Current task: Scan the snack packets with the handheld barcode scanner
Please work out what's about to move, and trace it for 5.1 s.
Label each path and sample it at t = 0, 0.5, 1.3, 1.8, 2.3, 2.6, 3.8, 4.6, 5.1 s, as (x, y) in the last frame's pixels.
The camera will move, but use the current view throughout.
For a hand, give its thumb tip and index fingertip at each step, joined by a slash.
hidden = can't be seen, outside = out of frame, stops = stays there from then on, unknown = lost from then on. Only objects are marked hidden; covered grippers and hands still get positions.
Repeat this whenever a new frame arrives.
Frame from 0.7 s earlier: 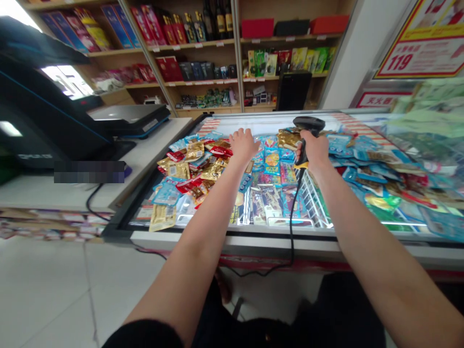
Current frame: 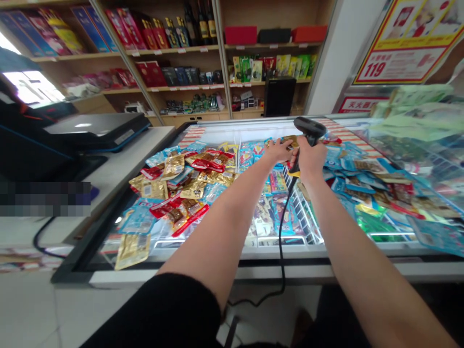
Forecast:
black handheld barcode scanner: (308, 132) (304, 130) (273, 148) (253, 161) (253, 163) (257, 159) (270, 156) (282, 145) (287, 144)
gold snack packet: (291, 146) (287, 157) (248, 164) (230, 151) (229, 150) (233, 148) (242, 148) hidden hidden
left hand: (294, 154)/(291, 141) (291, 163)/(286, 157) (243, 162)/(238, 162) (220, 154)/(219, 154) (218, 152)/(217, 153) (222, 151)/(221, 152) (232, 150)/(230, 148) (208, 157)/(199, 149) (265, 171)/(255, 167)
right hand: (296, 134)/(294, 140) (296, 135)/(298, 141) (266, 153)/(271, 158) (249, 171)/(258, 179) (248, 174)/(262, 185) (252, 172)/(266, 181) (264, 169)/(276, 171) (274, 154)/(282, 159) (279, 152)/(284, 155)

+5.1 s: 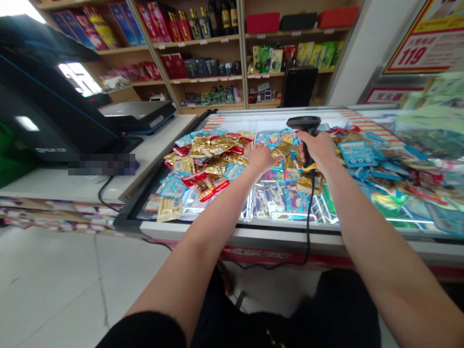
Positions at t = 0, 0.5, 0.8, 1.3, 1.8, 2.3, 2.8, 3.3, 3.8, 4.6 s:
black handheld barcode scanner: (304, 128) (303, 127) (296, 131) (290, 135) (288, 138) (288, 138) (293, 132) (296, 131) (309, 125) (320, 118)
gold snack packet: (278, 153) (276, 143) (267, 136) (261, 132) (261, 133) (261, 133) (237, 124) (223, 144) hidden hidden
left hand: (281, 156)/(270, 153) (269, 148)/(268, 142) (260, 140)/(259, 136) (254, 137)/(254, 133) (253, 136)/(253, 133) (253, 136)/(252, 133) (229, 128)/(231, 122) (216, 141)/(211, 136) (282, 151)/(276, 143) (311, 161)/(309, 140)
right hand: (296, 136)/(300, 138) (294, 135)/(300, 138) (287, 140)/(297, 143) (280, 148)/(292, 149) (281, 152)/(295, 155) (282, 153)/(291, 154) (285, 142)/(294, 146) (289, 141)/(297, 143) (299, 133)/(307, 135) (309, 126)/(315, 130)

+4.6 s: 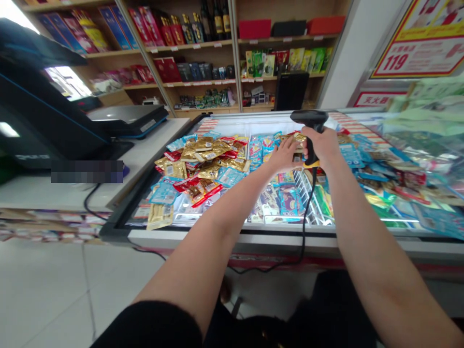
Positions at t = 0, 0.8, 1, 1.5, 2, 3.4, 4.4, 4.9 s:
black handheld barcode scanner: (310, 123) (305, 125) (294, 132) (280, 138) (276, 143) (276, 142) (296, 130) (305, 128)
gold snack packet: (297, 143) (282, 137) (265, 140) (254, 135) (253, 134) hidden hidden hidden
left hand: (304, 164)/(300, 143) (274, 142)/(273, 144) (257, 142)/(256, 143) (244, 140)/(243, 140) (242, 138)/(241, 138) unknown
right hand: (300, 130)/(305, 134) (297, 133)/(302, 136) (286, 140)/(293, 143) (274, 147)/(283, 153) (270, 152)/(280, 161) (270, 152)/(282, 161) (290, 137)/(295, 143) (298, 132)/(298, 137)

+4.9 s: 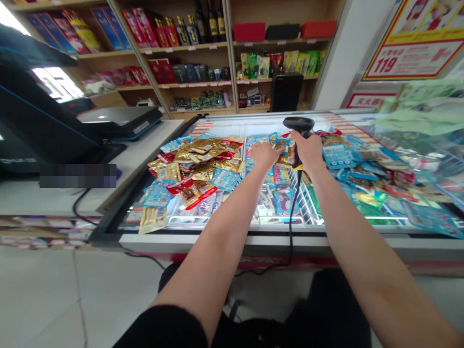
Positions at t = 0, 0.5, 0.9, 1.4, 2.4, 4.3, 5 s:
black handheld barcode scanner: (299, 129) (291, 131) (276, 139) (271, 142) (286, 132) (300, 132) (294, 139)
blue snack packet with clear window: (278, 144) (268, 146) (250, 140) (248, 139) (217, 128) hidden hidden
gold snack packet: hidden hidden hidden hidden (275, 147) (270, 138) (265, 134)
left hand: (282, 147)/(267, 148) (260, 144)/(256, 144) (242, 140)/(238, 141) (240, 139)/(236, 140) (207, 134)/(205, 127) (262, 144)/(260, 143) (258, 140)/(255, 140)
right hand: (291, 132)/(292, 138) (284, 137)/(288, 142) (269, 147)/(278, 154) (266, 153)/(277, 160) (280, 139)/(285, 144) (292, 141)/(299, 146) (288, 151)/(300, 156)

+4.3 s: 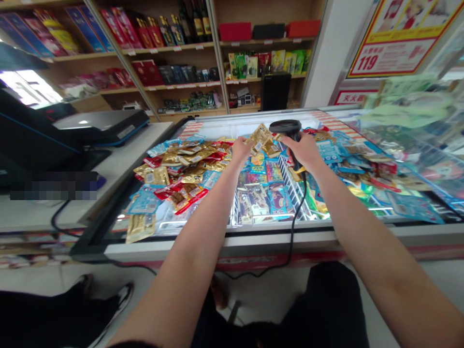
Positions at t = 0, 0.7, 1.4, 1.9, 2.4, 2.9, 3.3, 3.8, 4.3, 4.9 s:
black handheld barcode scanner: (288, 130) (282, 138) (280, 141) (282, 138) (283, 137) (295, 131) (293, 131) (291, 133) (283, 138) (281, 140)
gold snack packet: (259, 137) (254, 134) hidden hidden (223, 163) (223, 163) (223, 163) (223, 163) hidden hidden
gold snack packet: hidden (268, 149) (268, 149) (268, 149) (268, 149) (270, 143) (265, 147) (266, 145) (253, 138) (250, 137)
right hand: (280, 139)/(288, 144) (277, 149)/(289, 154) (276, 152)/(286, 156) (276, 148)/(286, 152) (278, 147)/(287, 152) (289, 138)/(294, 144) (287, 138)/(290, 141) (284, 141)/(291, 146) (276, 149)/(286, 153) (274, 150)/(286, 156)

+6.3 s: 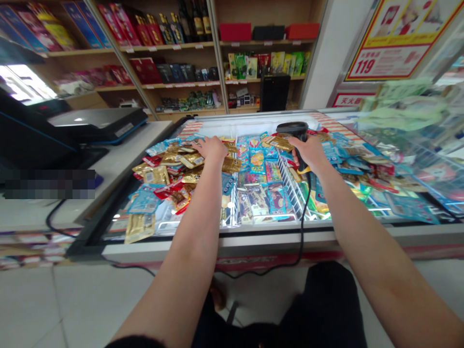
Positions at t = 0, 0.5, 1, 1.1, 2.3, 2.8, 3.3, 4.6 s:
black handheld barcode scanner: (294, 131) (306, 128) (302, 128) (299, 130) (281, 141) (281, 143) (281, 143) (286, 137)
gold snack packet: (278, 143) (288, 144) (283, 152) (282, 152) (256, 136) (254, 136) (253, 136) (233, 149)
left hand: (223, 147)/(219, 141) (276, 144)/(279, 141) (279, 157)/(272, 150) (276, 159)/(267, 150) (250, 142)/(248, 138) (245, 140)/(244, 136) (244, 140)/(244, 136) (231, 151)/(224, 142)
right hand: (289, 140)/(294, 145) (298, 132)/(303, 138) (294, 134)/(298, 139) (292, 135)/(296, 141) (274, 150)/(286, 154) (276, 153)/(286, 157) (276, 154)/(285, 156) (280, 146)/(287, 148)

